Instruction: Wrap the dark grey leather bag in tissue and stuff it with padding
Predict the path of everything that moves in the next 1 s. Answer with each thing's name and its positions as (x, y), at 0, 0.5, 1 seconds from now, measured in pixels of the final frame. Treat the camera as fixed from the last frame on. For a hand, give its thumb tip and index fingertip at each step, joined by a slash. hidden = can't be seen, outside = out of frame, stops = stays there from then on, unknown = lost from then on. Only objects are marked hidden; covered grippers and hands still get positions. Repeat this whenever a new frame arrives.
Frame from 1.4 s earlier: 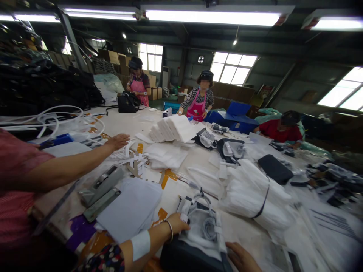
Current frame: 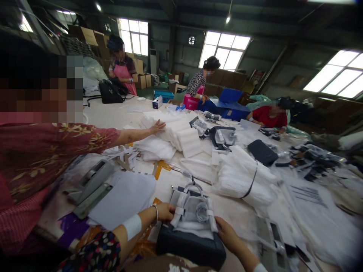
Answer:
left hand: (175, 222)/(180, 220) (173, 223)/(175, 223) (173, 227)/(173, 226)

